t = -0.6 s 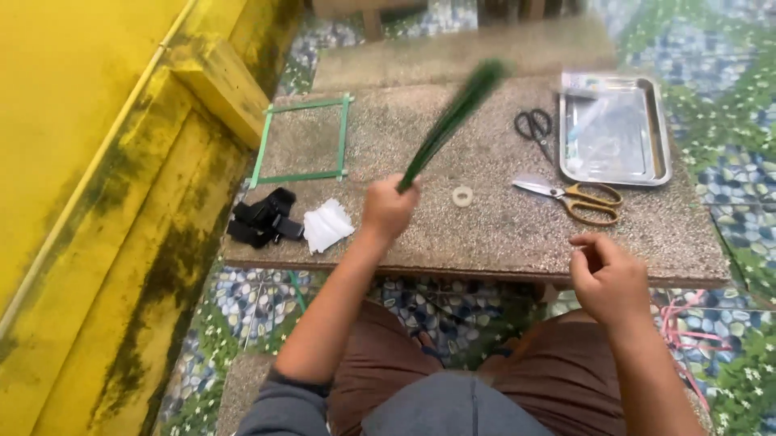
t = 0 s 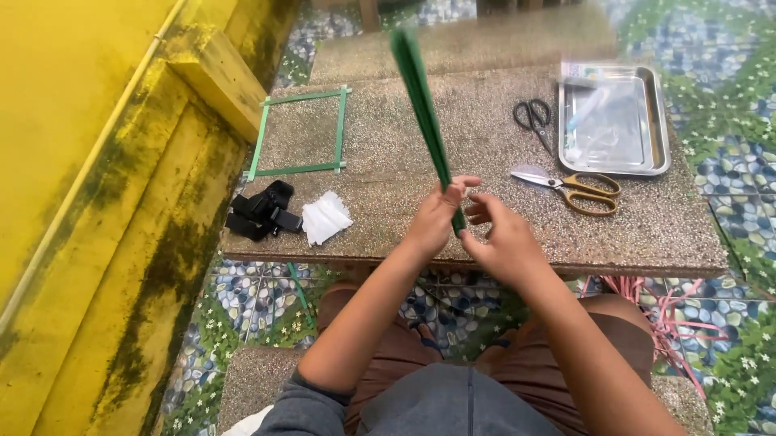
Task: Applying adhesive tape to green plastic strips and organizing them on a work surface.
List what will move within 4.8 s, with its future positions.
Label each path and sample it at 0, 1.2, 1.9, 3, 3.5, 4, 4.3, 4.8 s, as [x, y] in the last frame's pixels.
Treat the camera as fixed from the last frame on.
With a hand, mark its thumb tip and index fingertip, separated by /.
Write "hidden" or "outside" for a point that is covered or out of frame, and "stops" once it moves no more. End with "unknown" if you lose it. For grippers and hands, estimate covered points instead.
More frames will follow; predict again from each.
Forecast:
bundle of green plastic strips: [429, 131] [452, 160] [459, 171] [511, 203] [485, 206] [465, 208] [461, 210] [477, 209]
left hand: [462, 185]/[482, 190] [477, 195]/[478, 194] [486, 201]/[488, 206] [449, 228]/[449, 225] [423, 234]/[422, 226] [450, 226]/[448, 206] [477, 215]/[474, 186] [501, 221]/[495, 210]
right hand: [458, 235]/[467, 200] [452, 242]/[462, 245] [461, 236]/[474, 255] [523, 194]/[532, 221] [540, 185]/[534, 207] [482, 236]/[498, 235] [479, 236]/[492, 244] [482, 227]/[475, 218]

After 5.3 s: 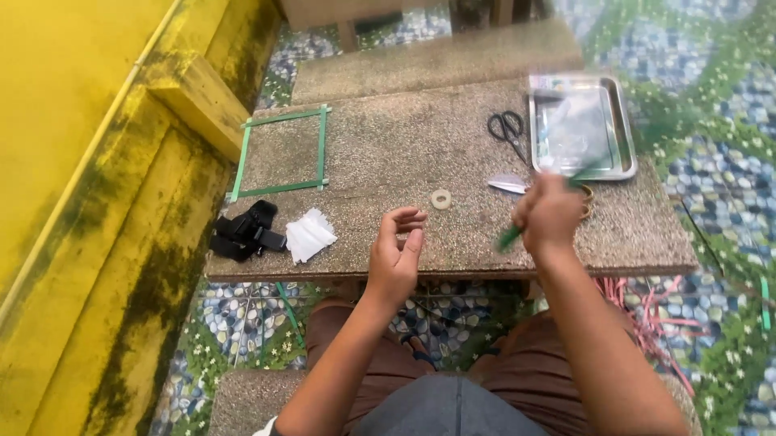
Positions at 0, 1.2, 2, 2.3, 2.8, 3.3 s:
bundle of green plastic strips: [570, 179] [437, 242] [428, 237] [436, 239] stops
left hand: [419, 230]/[417, 211] [446, 180]/[432, 224] [390, 197]/[426, 230] [416, 196]/[442, 225] [431, 197]/[430, 233] [415, 203]/[427, 234]
right hand: [522, 184]/[524, 210] [432, 277]/[447, 295] [430, 272]/[444, 287] [432, 269]/[442, 285] [429, 281]/[442, 296] [432, 274]/[449, 292]

